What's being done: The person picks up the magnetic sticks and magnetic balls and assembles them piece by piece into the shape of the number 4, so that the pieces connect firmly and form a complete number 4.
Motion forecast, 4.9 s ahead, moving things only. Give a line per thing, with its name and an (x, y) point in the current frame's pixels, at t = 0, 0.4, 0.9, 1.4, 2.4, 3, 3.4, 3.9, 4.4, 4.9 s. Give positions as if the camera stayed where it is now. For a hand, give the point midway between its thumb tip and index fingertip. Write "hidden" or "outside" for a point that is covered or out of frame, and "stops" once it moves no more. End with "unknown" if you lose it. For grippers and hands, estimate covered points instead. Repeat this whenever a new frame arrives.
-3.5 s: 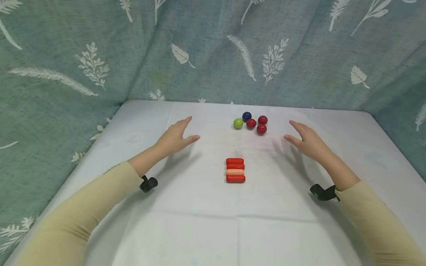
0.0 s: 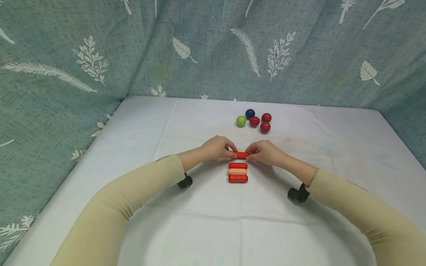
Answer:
green magnetic ball: (241, 121) (241, 121) (241, 121) (241, 121) (241, 121) (241, 121) (236, 124) (232, 133) (227, 143) (226, 149)
left hand: (228, 155) (229, 155) (231, 153) (230, 122) (235, 120) (235, 120) (231, 123) (226, 133) (222, 144) (221, 148)

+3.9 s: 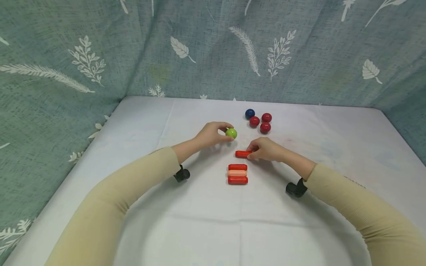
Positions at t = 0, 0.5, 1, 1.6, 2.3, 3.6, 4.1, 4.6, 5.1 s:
green magnetic ball: (231, 134) (226, 144) (225, 150) stops
left hand: (225, 134) (221, 144) (220, 149) stops
right hand: (240, 156) (240, 156) (240, 156) (240, 155) (239, 152) (236, 153) (248, 134) (257, 125) (255, 127)

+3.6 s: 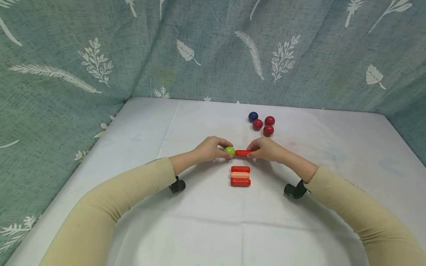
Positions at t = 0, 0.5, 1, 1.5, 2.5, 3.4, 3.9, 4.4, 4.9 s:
red magnetic ball: (268, 131) (268, 131) (268, 131) (268, 131) (264, 140) (260, 153) stops
left hand: (225, 151) (224, 152) (224, 151) (224, 152) (224, 152) (224, 152) (225, 152) (225, 148) (224, 143)
right hand: (240, 155) (252, 137) (260, 128) (258, 130) (255, 140) (251, 152) stops

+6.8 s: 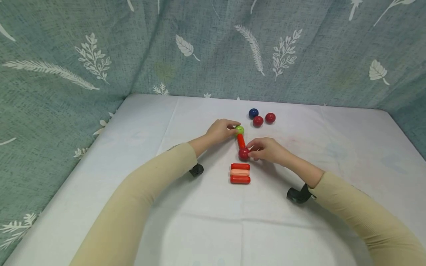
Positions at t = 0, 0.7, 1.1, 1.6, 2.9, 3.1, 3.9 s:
red magnetic stick: (240, 166) (240, 166) (240, 166) (240, 166) (240, 166) (240, 167) (252, 153)
left hand: (231, 128) (229, 143) (235, 151) (235, 152) (232, 151) stops
right hand: (240, 152) (239, 153) (240, 153) (240, 153) (237, 166) (236, 167) (248, 156)

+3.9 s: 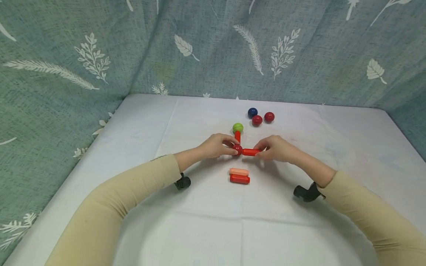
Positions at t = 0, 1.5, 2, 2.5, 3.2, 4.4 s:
right hand: (248, 154) (247, 153) (247, 153) (259, 138) (257, 124) (247, 119)

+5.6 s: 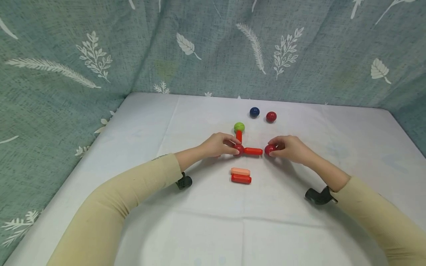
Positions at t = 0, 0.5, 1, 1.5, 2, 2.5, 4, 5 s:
peach magnetic stick: (240, 171) (240, 171) (240, 171) (240, 171) (240, 171) (240, 171) (266, 130) (269, 138)
right hand: (262, 149) (260, 151) (260, 150) (260, 150) (255, 149) (233, 170) (258, 132) (262, 138)

